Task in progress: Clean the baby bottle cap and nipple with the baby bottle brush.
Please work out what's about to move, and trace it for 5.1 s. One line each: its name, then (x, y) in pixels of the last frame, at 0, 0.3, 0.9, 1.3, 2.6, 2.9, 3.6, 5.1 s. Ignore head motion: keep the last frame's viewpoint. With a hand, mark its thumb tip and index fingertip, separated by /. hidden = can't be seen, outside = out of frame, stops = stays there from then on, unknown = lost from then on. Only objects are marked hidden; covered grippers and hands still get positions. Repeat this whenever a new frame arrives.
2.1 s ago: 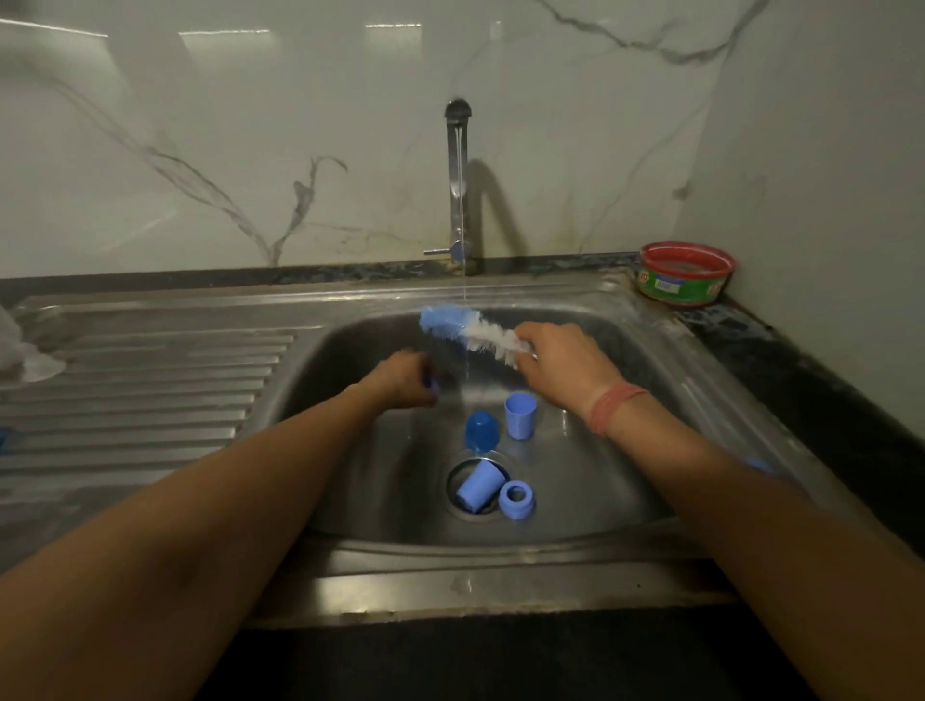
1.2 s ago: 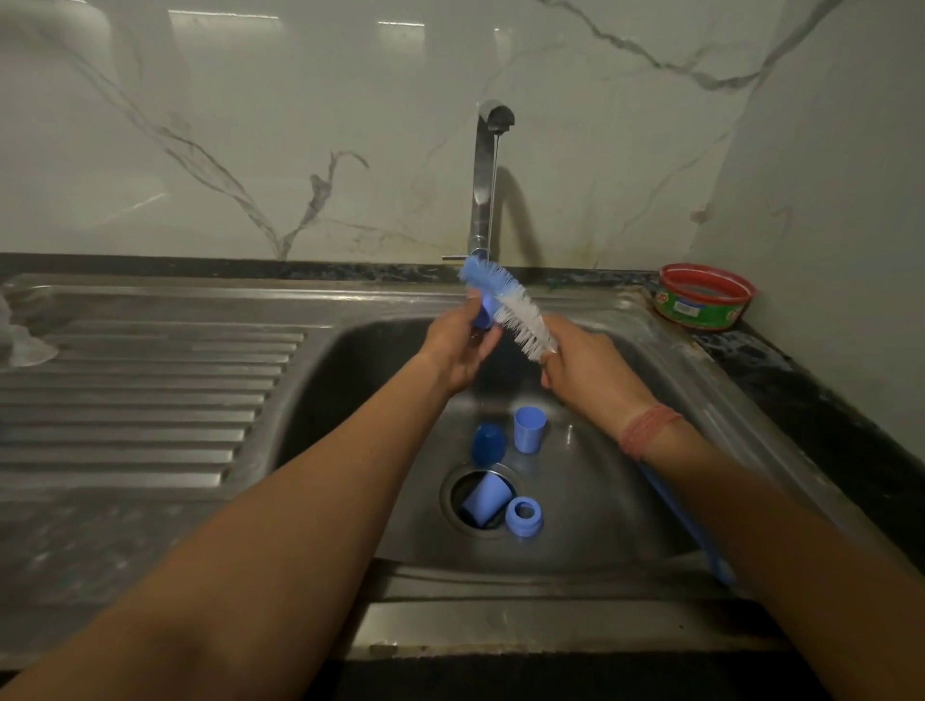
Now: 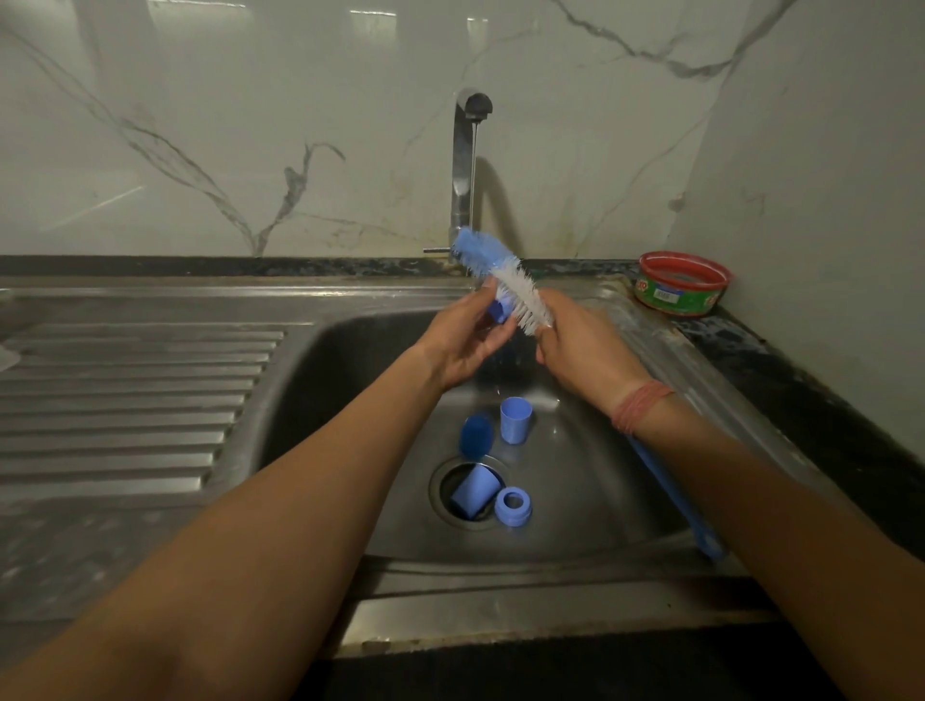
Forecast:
blue and white bottle brush: (523, 296) (527, 282) (518, 302) (524, 281) (520, 285) (509, 301) (537, 271) (522, 290)
blue bottle cap ring with nipple: (499, 308) (526, 329) (480, 299) (521, 322) (504, 298) (448, 278) (531, 313) (498, 290)
left hand: (495, 286)/(509, 291) (522, 308)/(536, 307) (479, 281)/(491, 285) (516, 301)/(527, 300) (495, 282)/(509, 283) (441, 261)/(457, 267) (516, 288)/(532, 288) (489, 271)/(508, 273)
right hand: (548, 323)/(524, 298) (544, 313)/(531, 291) (545, 328)/(521, 305) (546, 314)/(528, 289) (538, 314)/(519, 289) (540, 330)/(514, 308) (554, 303)/(536, 278) (549, 318)/(523, 301)

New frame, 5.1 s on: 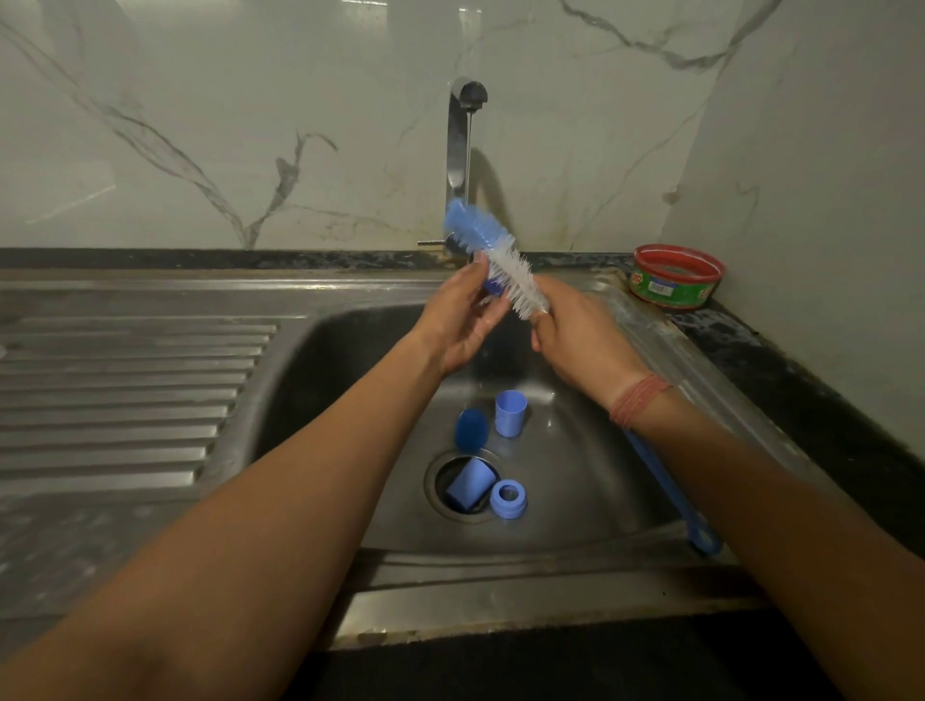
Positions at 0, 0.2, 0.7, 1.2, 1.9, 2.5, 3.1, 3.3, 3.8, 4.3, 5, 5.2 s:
blue and white bottle brush: (517, 282) (520, 274) (533, 267) (524, 279) (524, 284) (522, 295) (522, 288) (505, 298) (493, 310) (502, 313) (536, 281) (524, 283)
blue bottle cap ring with nipple: (493, 282) (496, 286) (509, 280) (475, 261) (452, 259) (450, 262) (507, 267) (477, 267) (439, 280) (435, 279) (495, 278) (462, 263)
left hand: (484, 263)/(503, 265) (489, 260)/(509, 265) (521, 293)/(513, 267) (487, 271)/(476, 244) (459, 254)/(453, 250) (443, 243)/(462, 258) (495, 247)/(524, 261) (468, 246)/(495, 262) (428, 250)/(454, 268) (409, 261)/(433, 278) (489, 242)/(517, 275) (444, 231)/(485, 260)
right hand: (545, 310)/(518, 293) (549, 301)/(521, 284) (553, 299)/(528, 273) (549, 308)/(525, 295) (559, 312)/(529, 290) (557, 318)/(533, 306) (526, 300)/(522, 294) (522, 306)/(518, 321) (515, 317)/(517, 336) (528, 320)/(539, 349) (556, 294)/(548, 312) (548, 298)/(550, 321)

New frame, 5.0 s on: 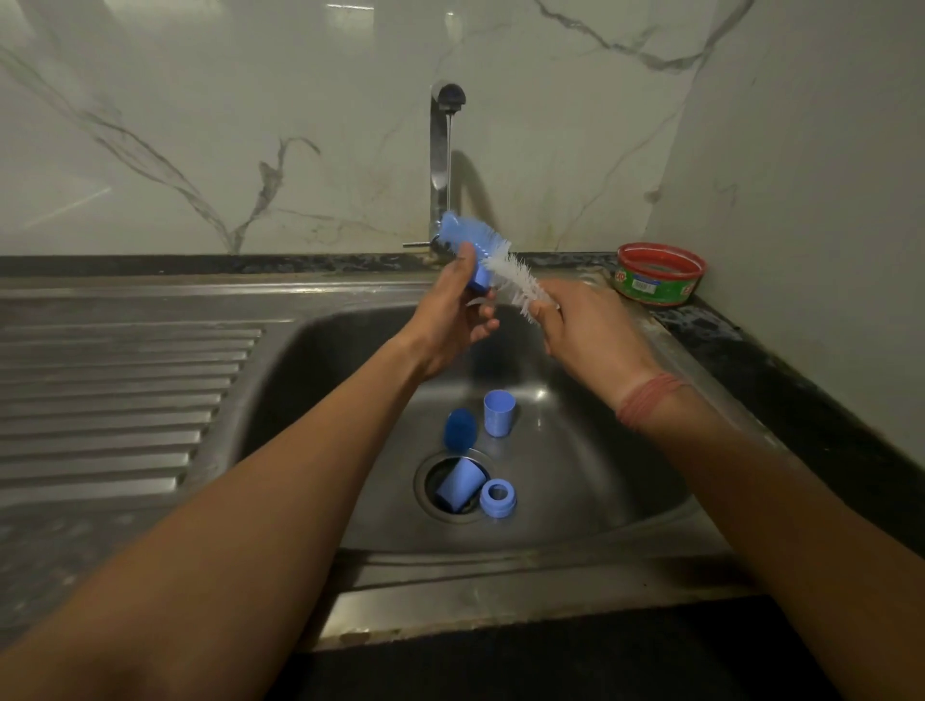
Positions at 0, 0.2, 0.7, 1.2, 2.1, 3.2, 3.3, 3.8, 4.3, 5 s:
blue and white bottle brush: (517, 280) (506, 282) (512, 288) (497, 293) (505, 300) (501, 307) (507, 307) (470, 314) (471, 321) (497, 310)
blue bottle cap ring with nipple: (478, 278) (446, 264) (407, 256) (426, 260) (487, 272) (488, 285) (497, 287) (435, 283) (420, 285) (482, 286)
left hand: (471, 243)/(500, 274) (426, 232)/(469, 261) (386, 237)/(424, 254) (416, 239)/(451, 257) (480, 253)/(509, 281) (480, 270)/(515, 294) (490, 270)/(526, 295) (430, 255)/(458, 285) (415, 264)/(445, 290) (475, 267)/(502, 291)
right hand: (537, 293)/(531, 310) (530, 297)/(532, 319) (537, 299)/(541, 318) (523, 305)/(518, 323) (514, 304)/(502, 310) (511, 315)/(503, 299) (512, 312)/(507, 306) (498, 333)/(487, 329) (506, 334)/(497, 333) (508, 319)/(497, 305)

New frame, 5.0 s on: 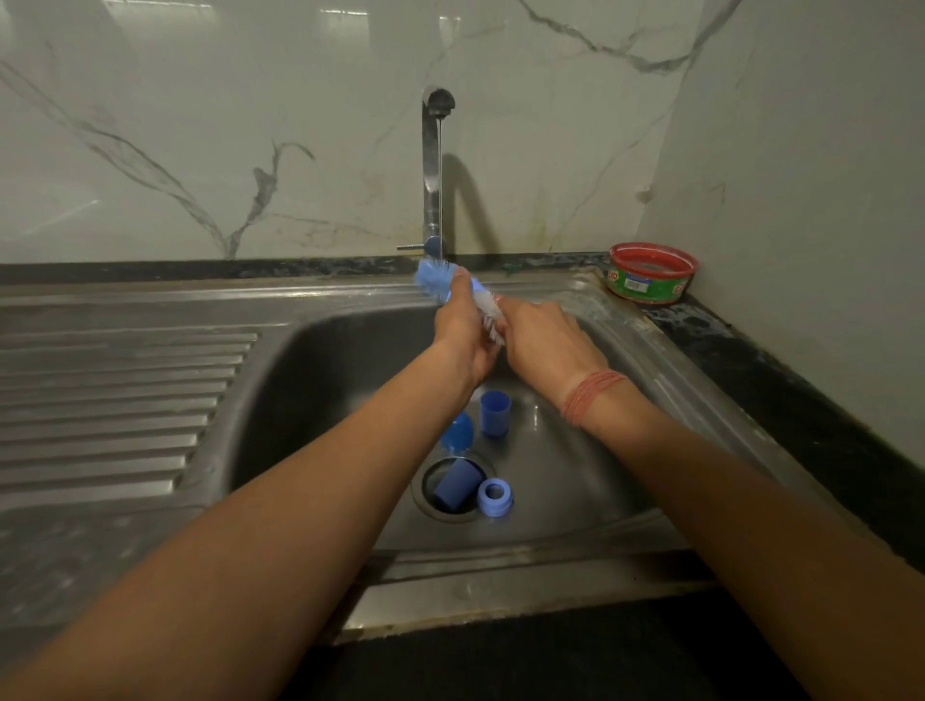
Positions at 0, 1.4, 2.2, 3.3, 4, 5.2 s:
blue and white bottle brush: (490, 311) (497, 314) (448, 327) (457, 326) (485, 294) (486, 304)
blue bottle cap ring with nipple: (476, 288) (482, 292) (400, 294) (423, 296) (378, 278) (422, 269)
left hand: (468, 269)/(496, 292) (479, 276)/(508, 300) (393, 270)/(413, 306) (415, 272)/(436, 298) (394, 259)/(404, 271) (420, 253)/(435, 258)
right hand: (501, 320)/(490, 306) (509, 324)/(498, 308) (490, 343)/(483, 343) (488, 339)/(482, 339) (523, 313)/(512, 317) (517, 316)/(511, 333)

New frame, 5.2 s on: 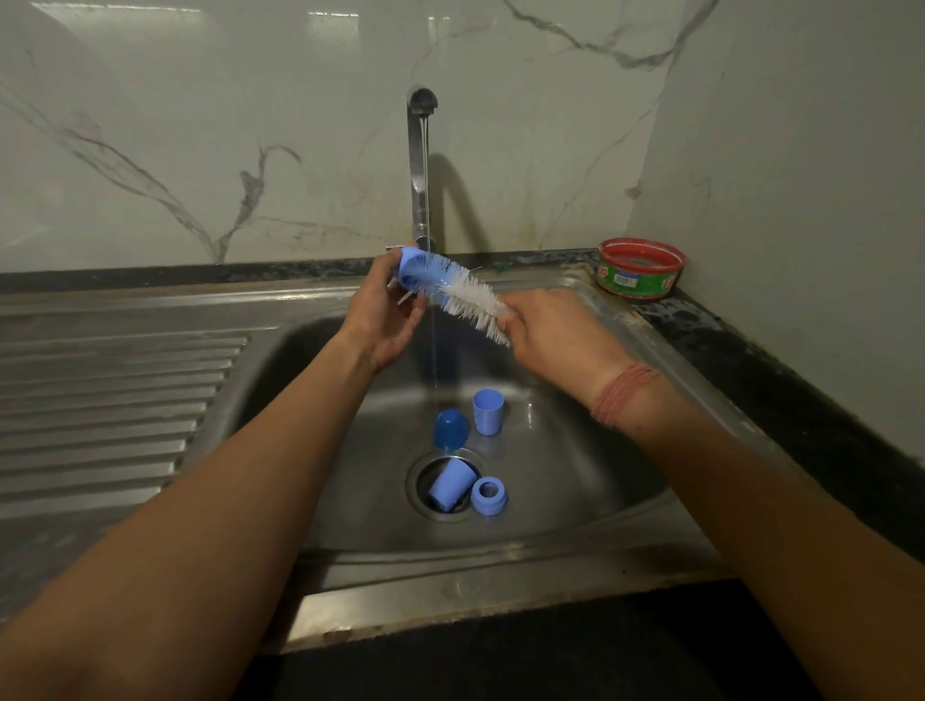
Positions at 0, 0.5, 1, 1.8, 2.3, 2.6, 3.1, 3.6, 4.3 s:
blue and white bottle brush: (474, 302) (491, 292) (447, 316) (492, 298) (442, 323) (440, 322) (466, 292) (468, 273) (483, 278)
blue bottle cap ring with nipple: (410, 269) (476, 278) (408, 281) (480, 278) (400, 289) (395, 290) (404, 273) (438, 272) (443, 273)
left hand: (409, 253)/(423, 258) (467, 262)/(496, 277) (391, 257)/(423, 279) (473, 260)/(501, 283) (389, 267)/(414, 284) (387, 265)/(412, 287) (389, 243)/(433, 264) (427, 243)/(447, 258) (449, 263)/(450, 278)
right hand: (506, 314)/(500, 331) (507, 306)/(493, 296) (479, 332)/(471, 332) (503, 311)/(494, 304) (476, 341)/(463, 344) (477, 340)/(463, 349) (506, 318)/(482, 310) (510, 309)/(489, 293) (519, 309)/(501, 296)

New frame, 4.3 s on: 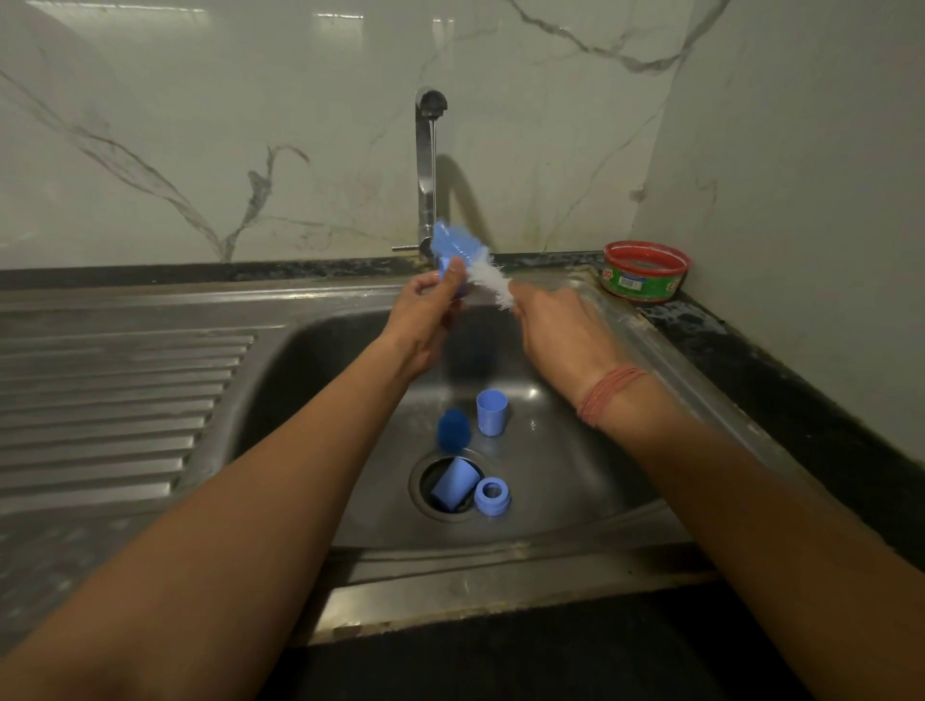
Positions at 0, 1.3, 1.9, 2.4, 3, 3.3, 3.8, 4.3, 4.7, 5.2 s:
blue and white bottle brush: (490, 279) (479, 281) (464, 291) (456, 307) (463, 299) (470, 305) (445, 319) (453, 324) (449, 324) (468, 317)
blue bottle cap ring with nipple: (449, 273) (451, 277) (425, 279) (406, 265) (454, 277) (455, 281) (415, 289) (413, 291) stops
left hand: (456, 264)/(457, 279) (440, 256)/(451, 258) (414, 256)/(434, 266) (393, 244)/(419, 262) (436, 253)/(459, 274) (437, 257)/(459, 276) (401, 265)/(420, 287) (397, 271)/(412, 290) (389, 267)/(409, 284) (389, 263)/(415, 283)
right hand: (525, 310)/(508, 297) (512, 313)/(490, 303) (498, 320)/(479, 312) (494, 332)/(482, 342) (500, 330)/(485, 323) (505, 336)/(492, 331) (485, 345)/(467, 348) (499, 345)/(481, 353) (487, 343)/(469, 357) (514, 334)/(489, 332)

